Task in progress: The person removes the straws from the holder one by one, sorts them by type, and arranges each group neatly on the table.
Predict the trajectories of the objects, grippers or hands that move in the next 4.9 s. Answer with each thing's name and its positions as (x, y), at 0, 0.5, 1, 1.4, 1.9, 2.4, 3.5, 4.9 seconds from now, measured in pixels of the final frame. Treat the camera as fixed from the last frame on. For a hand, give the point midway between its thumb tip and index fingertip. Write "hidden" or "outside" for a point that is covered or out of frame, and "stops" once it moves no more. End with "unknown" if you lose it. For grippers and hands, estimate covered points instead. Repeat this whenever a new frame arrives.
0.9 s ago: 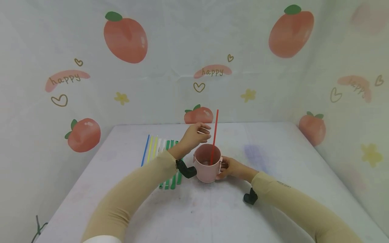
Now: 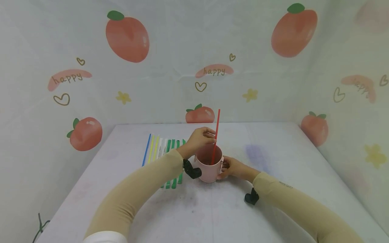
red straw: (216, 138) (217, 139) (215, 136) (206, 126) (179, 110) (155, 121) (139, 152) (140, 160)
left hand: (215, 137) (215, 139) (214, 136) (204, 122) (175, 103) (151, 114) (137, 144) (139, 154)

